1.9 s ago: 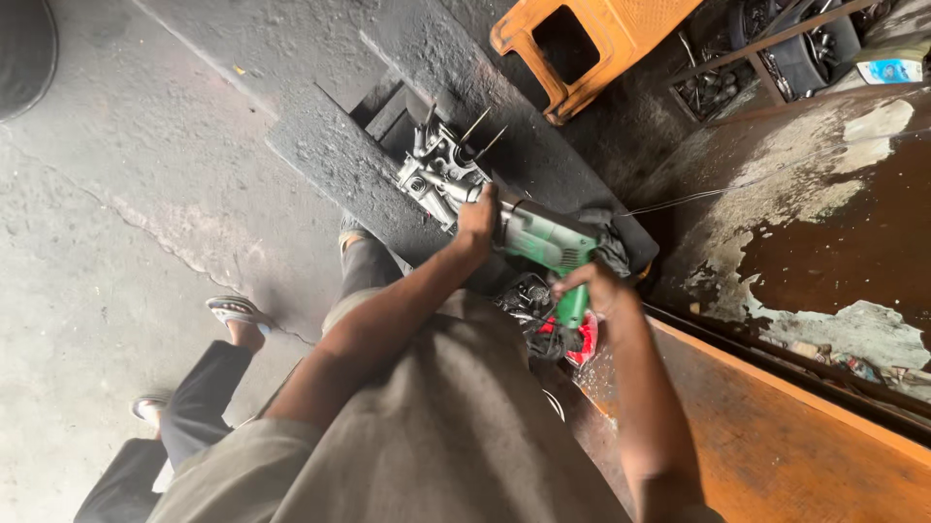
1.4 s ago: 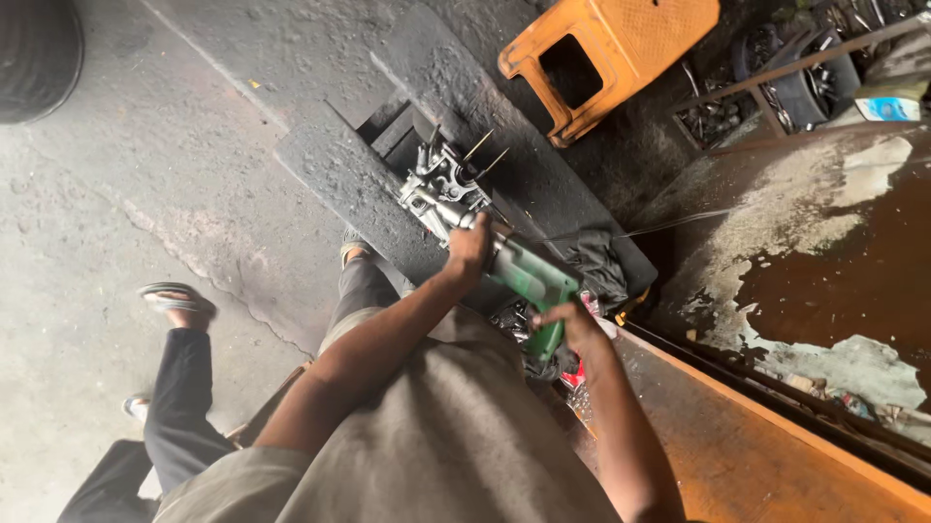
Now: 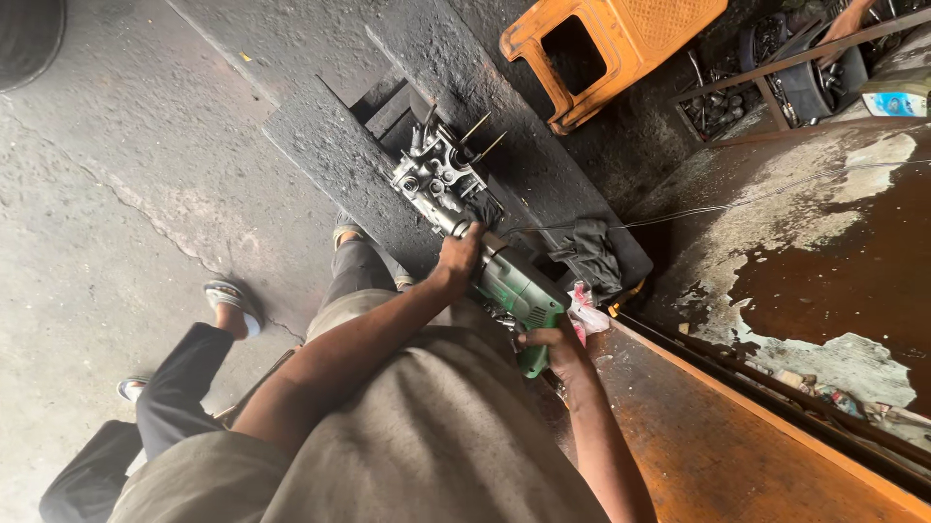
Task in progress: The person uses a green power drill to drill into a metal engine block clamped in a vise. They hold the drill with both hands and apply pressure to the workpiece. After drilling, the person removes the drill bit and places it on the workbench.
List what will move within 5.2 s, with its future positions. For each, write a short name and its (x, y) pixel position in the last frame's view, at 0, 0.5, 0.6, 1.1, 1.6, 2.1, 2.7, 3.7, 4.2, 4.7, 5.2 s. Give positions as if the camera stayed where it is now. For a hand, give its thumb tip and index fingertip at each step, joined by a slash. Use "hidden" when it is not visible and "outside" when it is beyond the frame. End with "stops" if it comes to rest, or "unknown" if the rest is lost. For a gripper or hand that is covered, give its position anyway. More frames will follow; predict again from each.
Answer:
green power drill: (518, 291) (534, 256) (540, 248) (548, 244) (469, 291) (463, 305) (464, 282) (384, 236) (393, 223) (379, 227) (370, 267)
short metal drill bit: hidden hidden hidden hidden (412, 199) (425, 229) hidden hidden hidden hidden hidden
left hand: (477, 224)/(474, 248) (481, 202)/(493, 223) (486, 197)/(499, 217) (508, 176)/(523, 194) (452, 231)/(458, 239) (456, 253)/(461, 262) (462, 223)/(476, 238) (417, 183)/(429, 212) (414, 175)/(433, 200) (400, 175)/(422, 202) (391, 246)/(408, 231)
right hand: (525, 338)/(522, 323) (552, 302)/(544, 276) (559, 294)/(551, 267) (565, 298)/(559, 278) (482, 327)/(491, 274) (469, 348)/(489, 291) (450, 339)/(496, 284) (345, 276)/(427, 241) (345, 256)/(429, 227) (340, 267)/(421, 233) (327, 309)/(401, 282)

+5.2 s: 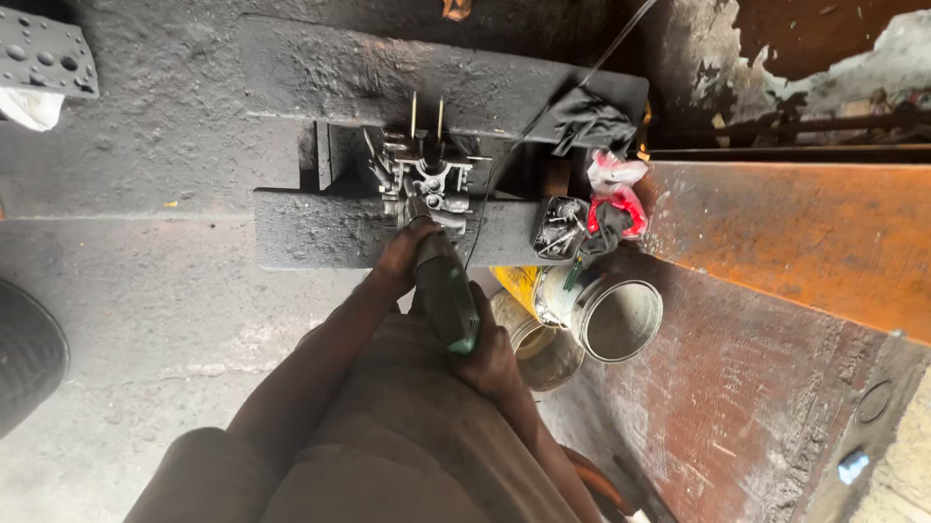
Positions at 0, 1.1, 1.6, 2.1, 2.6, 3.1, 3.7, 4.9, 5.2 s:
green power drill: (444, 288) (459, 245) (429, 249) (442, 235) (486, 270) (459, 282) (452, 266) (483, 258) (475, 260)
left hand: (439, 256)/(438, 231) (426, 186)/(434, 189) (406, 183)/(432, 186) (404, 180)/(428, 181) (468, 214)/(477, 217) (451, 222)/(462, 221) (448, 204)/(460, 207) (470, 219)/(472, 202) (452, 199)/(470, 205)
right hand: (449, 346)/(479, 283) (477, 307)/(497, 240) (444, 311)/(470, 227) (471, 293)/(476, 222) (489, 331)/(520, 266) (462, 341)/(495, 277) (448, 318)/(492, 255) (490, 310)/(515, 256) (489, 314)/(512, 257)

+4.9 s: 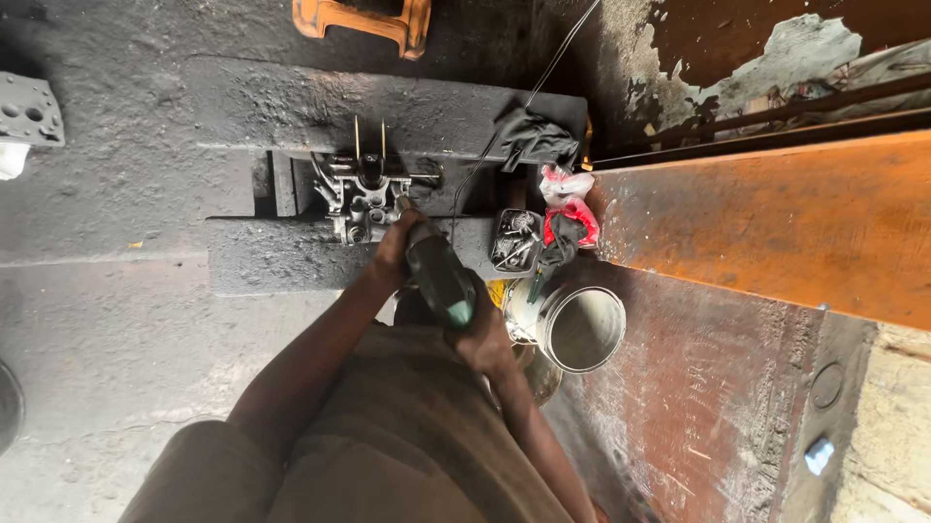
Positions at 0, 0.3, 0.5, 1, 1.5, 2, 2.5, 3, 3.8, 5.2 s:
green power drill: (438, 272) (430, 274) (424, 278) (398, 277) (413, 280) (448, 280) (459, 282) (429, 282) (409, 299) (454, 309)
left hand: (424, 235)/(428, 221) (405, 216)/(425, 223) (403, 219)/(427, 229) (383, 216)/(408, 222) (397, 221)/(424, 231) (425, 223)/(434, 229) (428, 224)/(443, 231) (405, 225)/(424, 233) (395, 234)/(413, 242) (463, 252)/(452, 241)
right hand: (444, 321)/(465, 266) (446, 327)/(466, 269) (440, 330)/(462, 272) (396, 331)/(438, 266) (407, 326)/(452, 269) (454, 340)/(463, 281) (469, 343)/(476, 277) (437, 327)/(458, 276) (418, 341)/(446, 284) (484, 340)/(488, 305)

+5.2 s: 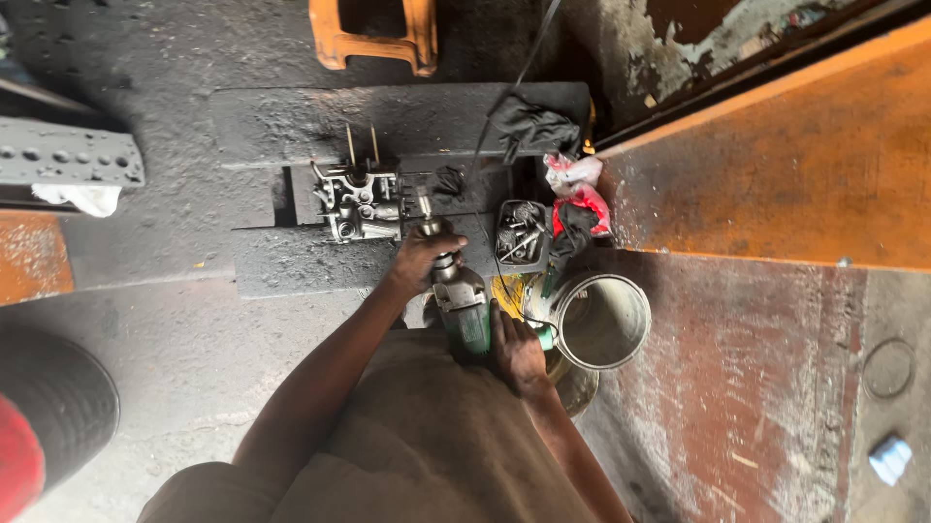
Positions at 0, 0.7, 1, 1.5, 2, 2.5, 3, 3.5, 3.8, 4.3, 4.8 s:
green power drill: (461, 305) (456, 273) (460, 280) (470, 311) (478, 333) (488, 343) (484, 338) (453, 228) (456, 196) (458, 200) (460, 203)
short metal drill bit: (423, 200) (423, 145) (420, 155) (453, 206) hidden hidden hidden (282, 392) (293, 447) (267, 416) (276, 398)
left hand: (462, 244)/(452, 235) (461, 177)/(453, 176) (457, 195)/(448, 193) (473, 231)/(462, 234) (499, 270)/(483, 273) (510, 244)/(501, 248) (412, 298)/(395, 294) (303, 377)/(297, 382) (312, 432)/(305, 440) (288, 401)/(286, 404) (295, 388)/(292, 390)
right hand: (499, 337)/(500, 301) (486, 295)/(487, 284) (487, 302)/(486, 297) (480, 359)/(485, 322) (469, 390)/(487, 358) (481, 395)/(488, 364) (467, 389)/(482, 361) (451, 286)/(470, 241) (462, 247)/(476, 202) (452, 251)/(468, 227) (549, 262)/(565, 241)

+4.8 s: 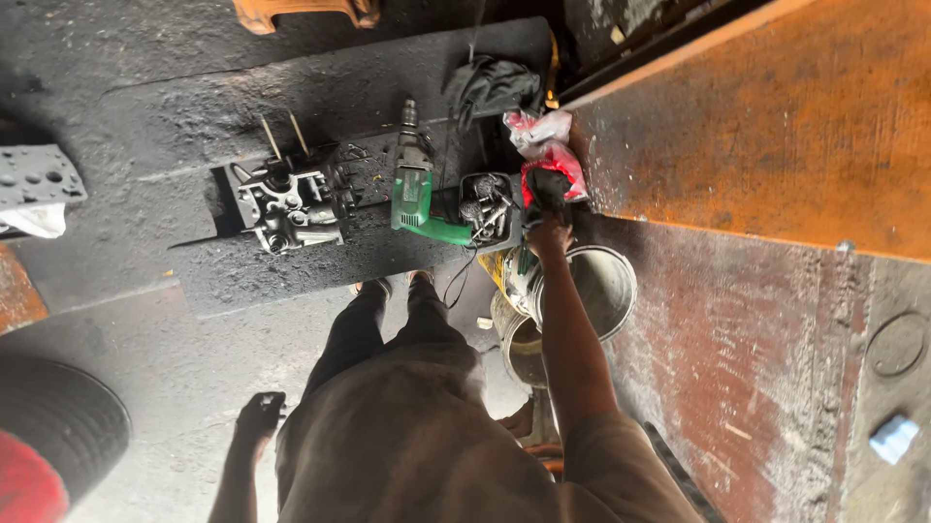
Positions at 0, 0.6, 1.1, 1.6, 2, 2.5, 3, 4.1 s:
small dark rag: (547, 195) (380, 267) (331, 289) (308, 310) (286, 277) (287, 234) (296, 224) (300, 219)
green-handled hand tool: hidden hidden hidden (526, 248) (534, 279) (507, 308) (507, 340) (504, 303)
left hand: (285, 389)/(284, 390) (375, 268)/(376, 246) (338, 315)/(333, 304) (316, 291)/(317, 276) (281, 238)/(276, 231) (334, 226)/(330, 191) (346, 219)/(330, 190) (332, 228)/(331, 193)
right hand: (530, 227)/(546, 201) (461, 267)/(456, 255) (514, 219)/(519, 221) (514, 219)/(517, 221) (526, 245)/(528, 258) (503, 290)/(505, 301) (503, 321)/(505, 333) (501, 282)/(506, 294)

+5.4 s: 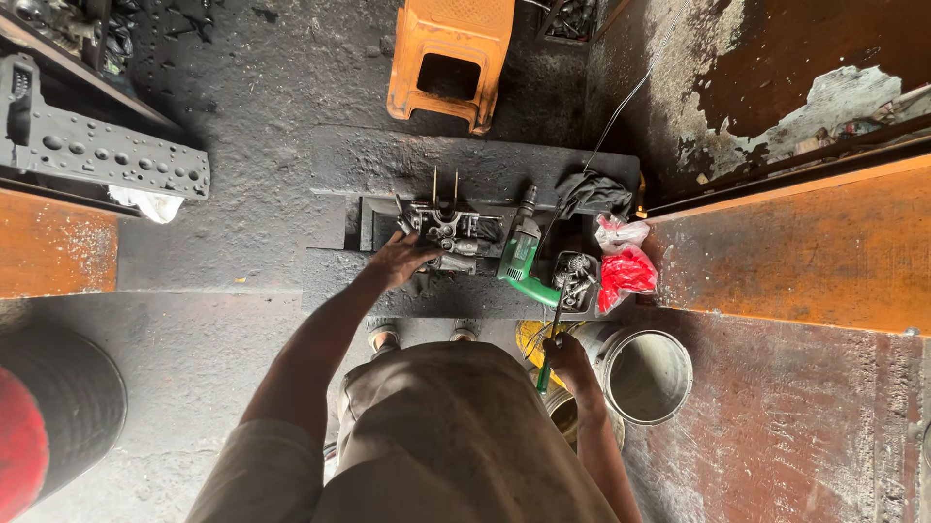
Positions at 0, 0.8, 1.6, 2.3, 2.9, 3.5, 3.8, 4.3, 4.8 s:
small dark rag: (422, 259) (414, 276) (409, 279) (423, 257) (411, 251) (418, 256) (413, 252) (411, 289) (405, 252)
left hand: (418, 261)/(450, 251) (417, 279)/(419, 254) (413, 265)/(409, 258) (419, 262)/(446, 237) (422, 264)/(425, 237) (408, 265)/(447, 250) (398, 262)/(440, 243) (418, 301)/(400, 264) (411, 242)/(408, 244)

